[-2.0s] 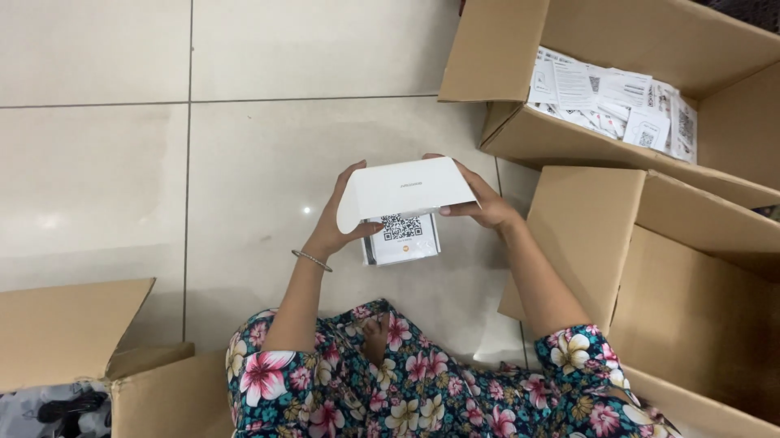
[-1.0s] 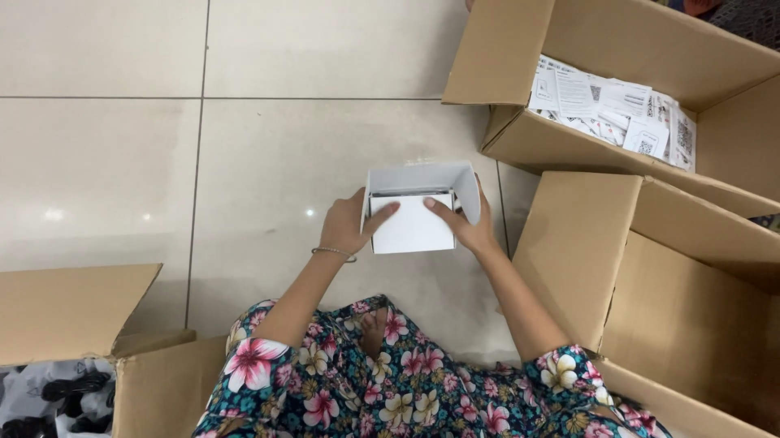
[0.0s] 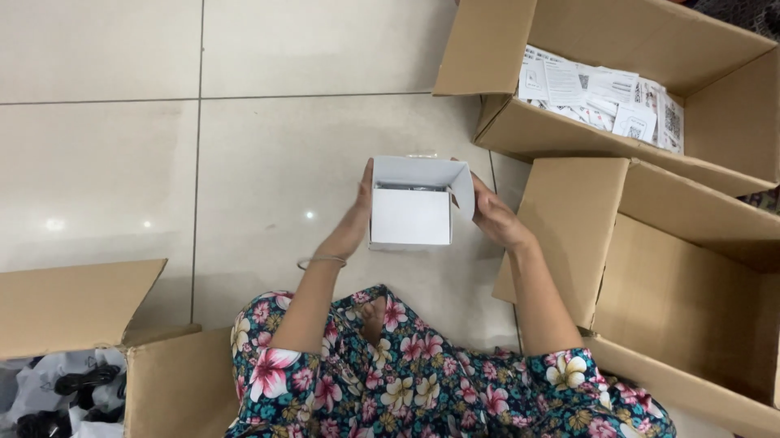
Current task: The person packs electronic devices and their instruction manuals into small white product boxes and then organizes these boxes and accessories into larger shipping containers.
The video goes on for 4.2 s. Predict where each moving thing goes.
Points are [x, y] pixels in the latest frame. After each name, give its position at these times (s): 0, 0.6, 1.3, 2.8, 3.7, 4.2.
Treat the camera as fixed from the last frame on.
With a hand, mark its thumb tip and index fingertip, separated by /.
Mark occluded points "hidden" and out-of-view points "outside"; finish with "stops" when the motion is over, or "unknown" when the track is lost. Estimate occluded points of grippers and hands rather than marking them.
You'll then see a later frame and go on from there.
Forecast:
white Jio product box: [412, 209] [411, 214] [413, 207] [413, 191] [410, 219] [429, 223]
left hand: [354, 182]/[374, 162] [377, 245]/[382, 207] [380, 190]/[371, 166] [480, 282]/[448, 242] [404, 256]/[397, 188] [410, 243]/[395, 197]
right hand: [480, 209]/[455, 168] [453, 238]/[441, 207] [464, 156]/[454, 163] [437, 184]/[412, 189] [438, 264]/[435, 190] [456, 242]/[461, 214]

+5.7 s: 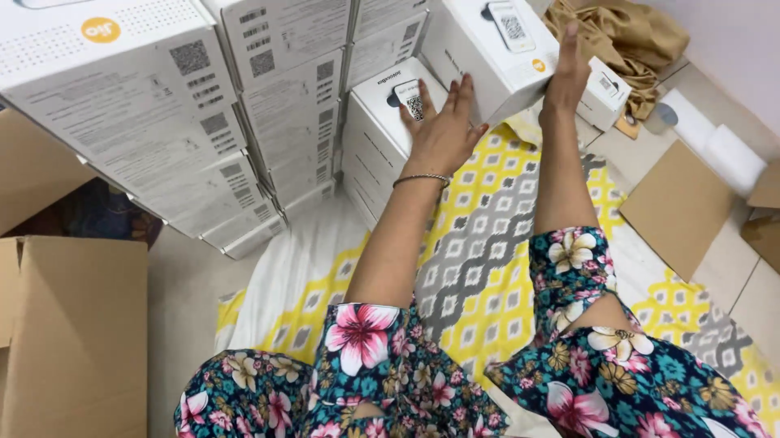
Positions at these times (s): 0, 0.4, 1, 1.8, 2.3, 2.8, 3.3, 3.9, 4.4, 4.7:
left hand: [494, 130]/[464, 73] [475, 132]/[469, 78] [214, 270]/[214, 255] outside outside outside unknown
right hand: [580, 32]/[566, 35] [589, 37]/[582, 17] [334, 240]/[312, 203] outside outside outside outside outside outside outside

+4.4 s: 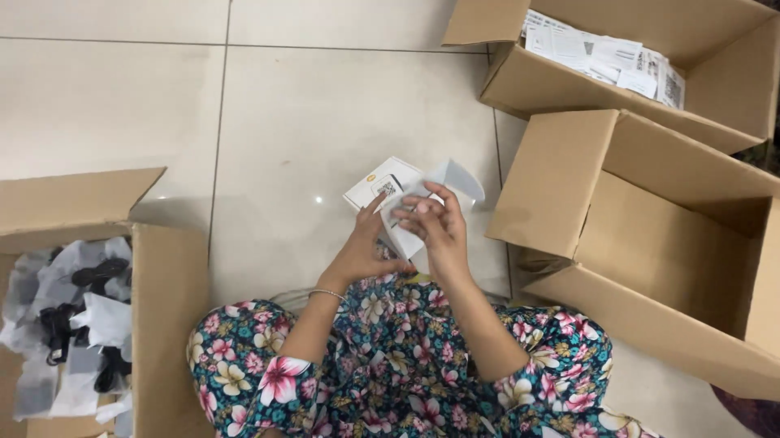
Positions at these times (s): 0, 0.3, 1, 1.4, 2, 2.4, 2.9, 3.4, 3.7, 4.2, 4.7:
white Jio product box: [396, 207] [387, 207] [393, 217] [333, 160] stops
empty cardboard carton: [658, 237] [658, 237] [658, 237] [688, 251] [664, 195] [669, 103] outside outside outside stops
cardboard carton of instruction manuals: [622, 61] [622, 61] [622, 61] [622, 61] [622, 61] [575, 26] outside outside outside outside outside
left hand: [406, 272]/[396, 203] [376, 240]/[369, 205] [341, 122]/[306, 98] [390, 307]/[357, 312] [413, 312]/[406, 298] [445, 311]/[441, 308] [495, 132]/[507, 123] [504, 155]/[507, 152] [523, 139]/[525, 136] [536, 140]/[537, 138] [536, 140]/[535, 138]
right hand: [425, 206]/[433, 186] [398, 222]/[394, 204] [409, 269]/[411, 263] [506, 250]/[526, 222] [635, 285]/[671, 252] [733, 224]/[757, 188] outside [514, 12]/outside outside [757, 278]/outside [743, 227]/outside

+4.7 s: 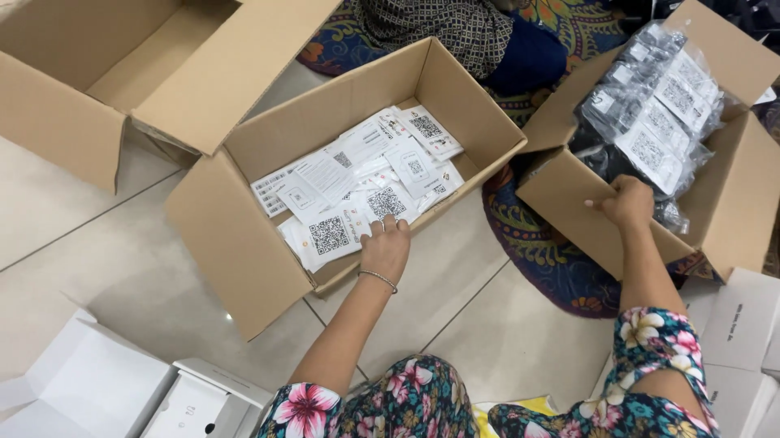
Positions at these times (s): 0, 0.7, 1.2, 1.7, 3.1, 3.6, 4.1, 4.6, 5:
cardboard carton of instruction manuals: [360, 176] [375, 172] [381, 179] [370, 175] [292, 178] stops
cardboard carton of bagged devices: [658, 140] [645, 187] [645, 187] [645, 187] [657, 208] [653, 206] [654, 206] [606, 191] [625, 212]
left hand: [398, 237]/[396, 234] [399, 240]/[399, 237] [406, 252]/[396, 245] [406, 246]/[404, 232] [573, 251]/[593, 223] [559, 253]/[562, 249] [542, 275]/[546, 239] [532, 272]/[533, 241] [551, 300]/[554, 268]
right hand: [586, 204]/[610, 192] [648, 252]/[664, 234] [683, 314]/[728, 283] [642, 334]/[698, 318] [631, 352]/[636, 347] [635, 277]/[637, 265] [721, 274]/[701, 259] [682, 260]/[681, 256] [672, 253]/[654, 255]

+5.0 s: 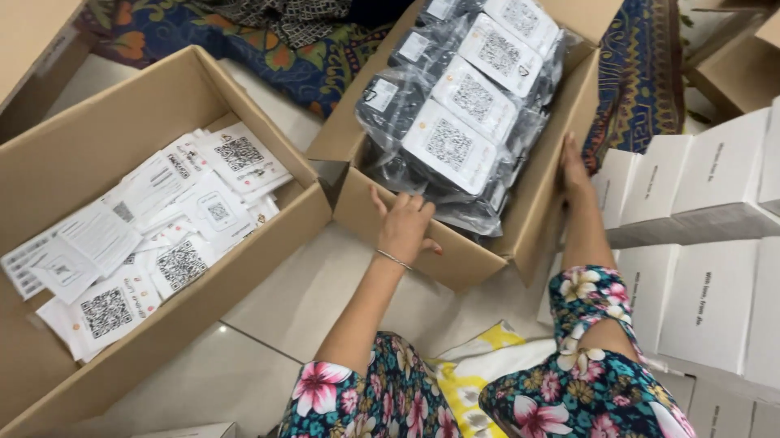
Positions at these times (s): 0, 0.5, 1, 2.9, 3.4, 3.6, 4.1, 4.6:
empty cardboard carton: [37, 49] [37, 49] [37, 49] outside outside [160, 138] [602, 0] [634, 24]
cardboard carton of bagged devices: [469, 128] [473, 181] [457, 190] hidden [465, 199] [443, 200] [440, 236] [435, 219]
left hand: [436, 251]/[427, 217] [458, 323]/[447, 292] [343, 336]/[353, 290] [37, 277]/outside outside unknown
right hand: [568, 134]/[563, 139] [545, 201]/[564, 170] [541, 223]/[557, 186] unknown

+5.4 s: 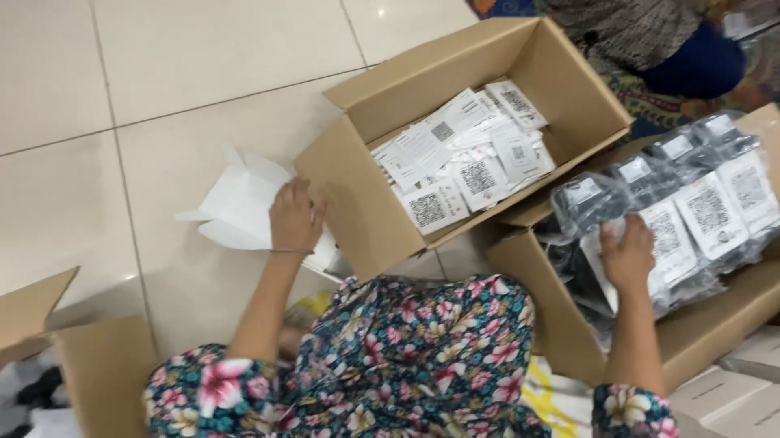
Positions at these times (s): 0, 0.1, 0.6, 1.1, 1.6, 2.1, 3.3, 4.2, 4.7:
white Jio product box: [299, 241] [290, 233] [285, 230] [236, 213] [226, 217] stops
cardboard carton of instruction manuals: [469, 146] [469, 146] [469, 146] [469, 146] [469, 146] [473, 132] [472, 87] stops
bagged black device with white QR-code face: [609, 243] [607, 241] [600, 248] [564, 237] [271, 261] [281, 274] [338, 261] [338, 265] [244, 216]
left hand: [324, 202]/[308, 179] [321, 225]/[298, 201] [319, 284]/[302, 273] [273, 263]/[259, 249] [264, 302]/[233, 229] [288, 284]/[277, 252] [352, 254]/[352, 239] [335, 261]/[327, 245] [233, 209]/[231, 228]
right hand: [603, 226]/[629, 214] [593, 224]/[622, 208] [567, 262]/[623, 218] [610, 219]/[611, 172] [302, 201]/[321, 189] [355, 249]/[360, 227] [362, 245]/[374, 250] [374, 220]/[360, 222] [270, 194]/[277, 197]

